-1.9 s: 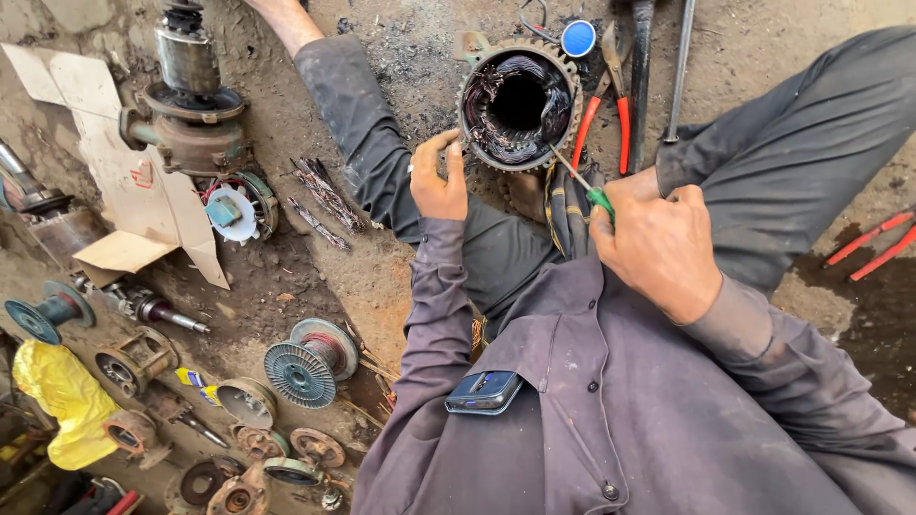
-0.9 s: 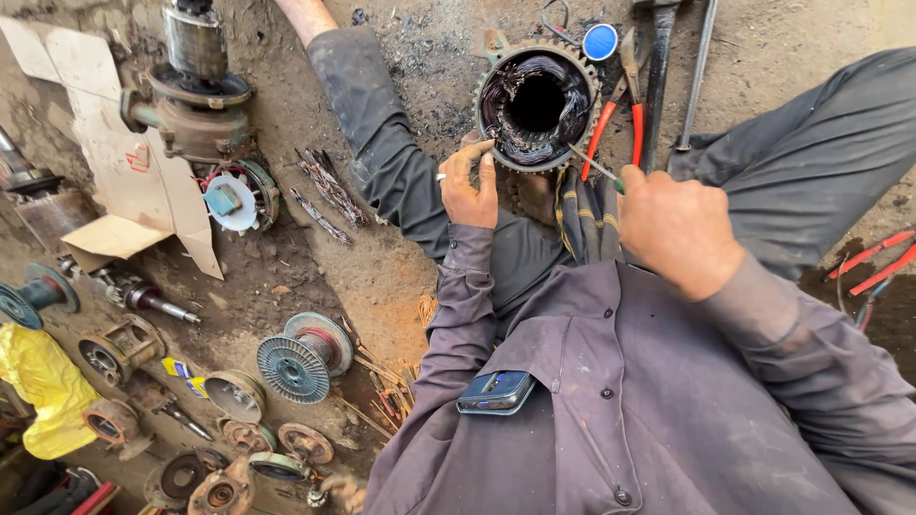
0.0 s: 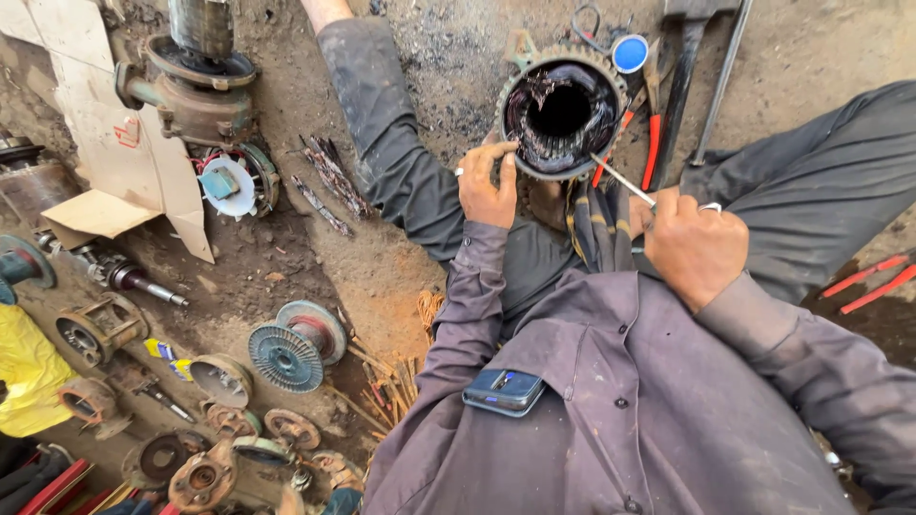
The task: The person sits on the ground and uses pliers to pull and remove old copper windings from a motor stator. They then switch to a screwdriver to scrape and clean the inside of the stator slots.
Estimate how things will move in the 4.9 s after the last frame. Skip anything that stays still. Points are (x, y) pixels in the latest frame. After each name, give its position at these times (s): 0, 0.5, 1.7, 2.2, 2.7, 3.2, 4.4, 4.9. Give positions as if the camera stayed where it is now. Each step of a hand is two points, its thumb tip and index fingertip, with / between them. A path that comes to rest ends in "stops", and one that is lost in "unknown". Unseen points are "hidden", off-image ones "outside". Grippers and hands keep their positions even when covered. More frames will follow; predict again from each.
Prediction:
green-handled screwdriver: (641, 195) (640, 199) (649, 186) (642, 216) (616, 208) (632, 202) (646, 181) (653, 225)
motor stator with dark windings: (561, 112) (561, 127) (567, 130) (571, 122) (569, 117) (569, 112) (563, 97) (563, 113)
left hand: (508, 158)/(511, 147) (514, 170)/(512, 155) (523, 173)/(520, 161) (526, 168)/(524, 158) (527, 162)/(523, 151) (507, 149)/(493, 129) (514, 89)/(497, 67) (511, 106)/(499, 84)
right hand: (638, 205)/(671, 218) (637, 215)/(663, 212) (662, 193)/(670, 188) (638, 234)/(651, 213) (615, 228)/(618, 212) (632, 224)/(648, 202) (649, 207)/(648, 179) (663, 254)/(667, 233)

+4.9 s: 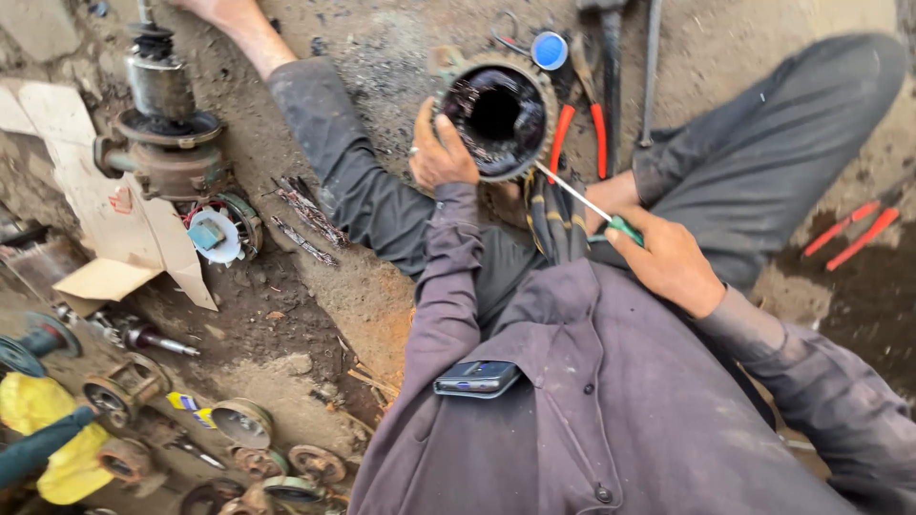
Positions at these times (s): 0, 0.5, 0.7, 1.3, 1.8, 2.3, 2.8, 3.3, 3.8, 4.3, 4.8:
green-handled screwdriver: (597, 210) (609, 226) (607, 222) (601, 212) (600, 213) (625, 210) (610, 195) (613, 166) (567, 205) (543, 159) (577, 127)
motor stator with dark windings: (497, 116) (496, 129) (495, 131) (496, 132) (509, 131) (521, 123) (522, 122) (520, 118) (518, 116) (517, 112) (505, 106)
left hand: (443, 117)/(430, 99) (442, 131)/(428, 112) (442, 132)/(429, 113) (443, 131)/(428, 112) (470, 140)/(444, 121) (531, 167)/(516, 131) (522, 171)/(509, 126) (513, 171)/(506, 124) (514, 172)/(508, 126) (521, 170)/(507, 118) (456, 86)/(428, 66)
right hand: (610, 238)/(614, 216) (624, 245)/(617, 229) (618, 239)/(612, 223) (606, 231)/(608, 212) (609, 238)/(616, 229) (634, 238)/(638, 216) (626, 222)/(624, 199) (629, 195)/(630, 184) (569, 222)/(565, 212) (544, 173)/(555, 156) (568, 110)/(582, 121)

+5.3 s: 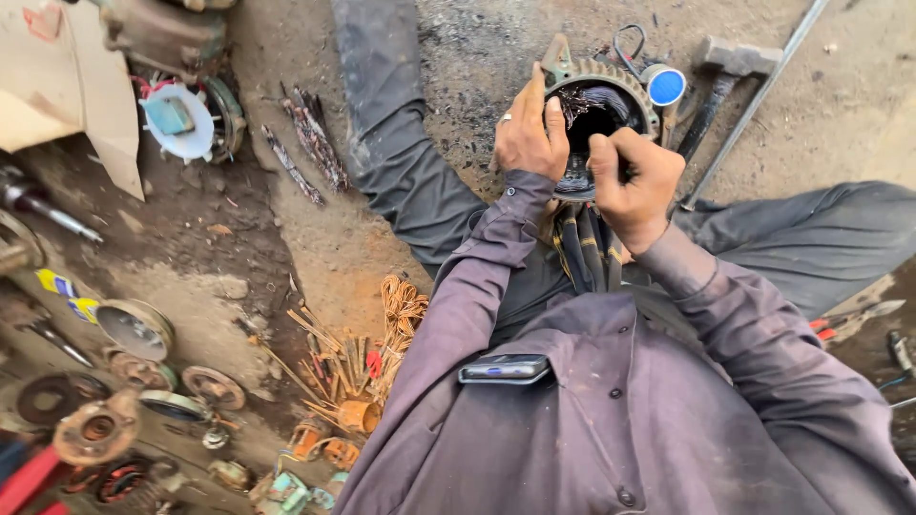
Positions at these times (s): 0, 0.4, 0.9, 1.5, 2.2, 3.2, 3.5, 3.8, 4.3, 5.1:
green-handled screwdriver: (615, 166) (695, 178) (736, 258) (699, 203) (609, 201) (584, 143) (730, 193) (794, 221) (734, 236) (721, 243)
motor stator with dark windings: (590, 126) (596, 132) (580, 130) (567, 118) (573, 122) (577, 102) (590, 121) (590, 121) (572, 125) (560, 129)
left hand: (553, 100)/(532, 63) (554, 111)/(529, 76) (488, 128)/(494, 110) (480, 86)/(486, 80) (480, 80)/(492, 75) (499, 69)/(505, 63) (495, 76)/(501, 70) (500, 67)/(507, 61) (496, 57)/(504, 54) (491, 70)/(498, 71)
right hand: (597, 137)/(605, 160) (852, 138)/(801, 156) (891, 290)/(824, 286) (788, 214)/(754, 230) (607, 230)/(606, 220) (552, 143)/(580, 143) (849, 143)/(836, 128) outside/(889, 242) (828, 258)/(782, 246) (747, 259)/(729, 249)

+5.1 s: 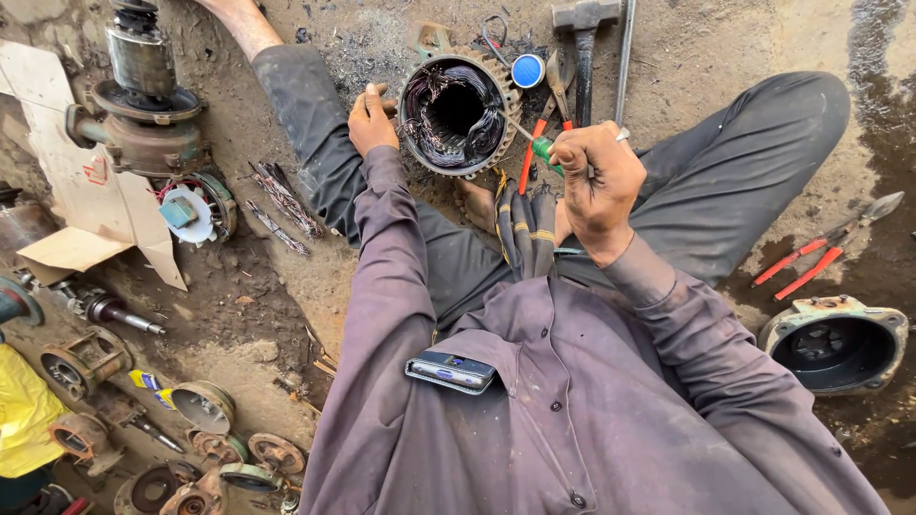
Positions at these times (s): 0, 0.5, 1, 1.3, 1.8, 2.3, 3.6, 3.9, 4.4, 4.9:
green-handled screwdriver: (535, 143) (540, 122) (547, 126) (553, 113) (567, 108) (546, 147) (559, 124) (562, 79) (494, 105) (491, 98)
motor stator with dark windings: (458, 113) (460, 112) (463, 104) (461, 97) (456, 95) (456, 99) (458, 105) (458, 98) (458, 95) (456, 91)
left hand: (368, 80)/(382, 80) (370, 78)/(384, 76) (369, 71)/(387, 72) (369, 70)/(386, 68) (362, 63)/(377, 60) (363, 66)/(378, 63) (364, 71)/(380, 69) (363, 70)/(378, 67) (361, 69)/(376, 66) (359, 63)/(377, 60)
right hand: (555, 147)/(559, 150) (574, 96)/(577, 94) (541, 151)/(579, 133) (557, 142)/(593, 122) (568, 126)/(602, 115) (543, 166)/(571, 162) (576, 137)/(594, 129) (583, 82)/(594, 64) (513, 131)/(525, 109) (501, 87)/(515, 78)

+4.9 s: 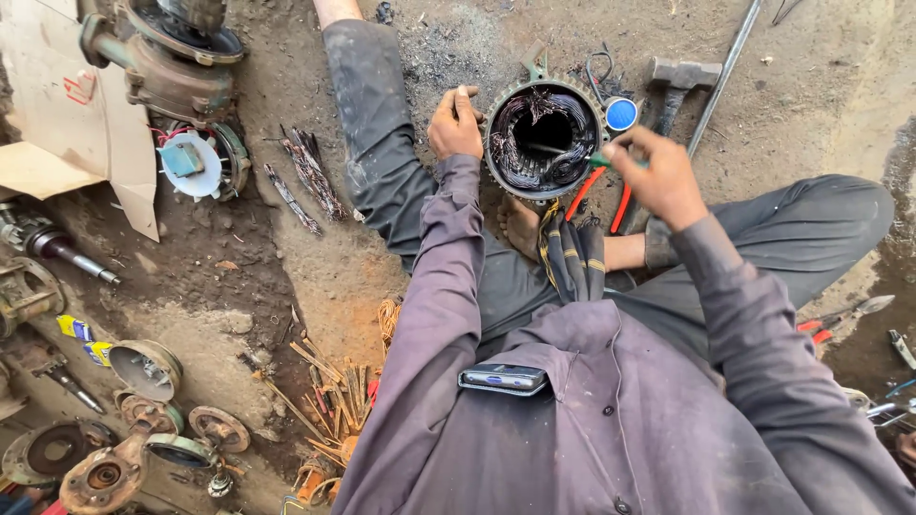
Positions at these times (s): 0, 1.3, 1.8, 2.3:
green-handled screwdriver: (590, 159) (622, 167) (587, 99) (745, 235)
left hand: (460, 86)/(473, 87) (476, 85)/(484, 89) (481, 78)/(487, 86) (462, 73)/(472, 78)
right hand: (605, 154)/(615, 147) (600, 152)/(600, 164) (593, 42)/(590, 85) (889, 232)/(828, 256)

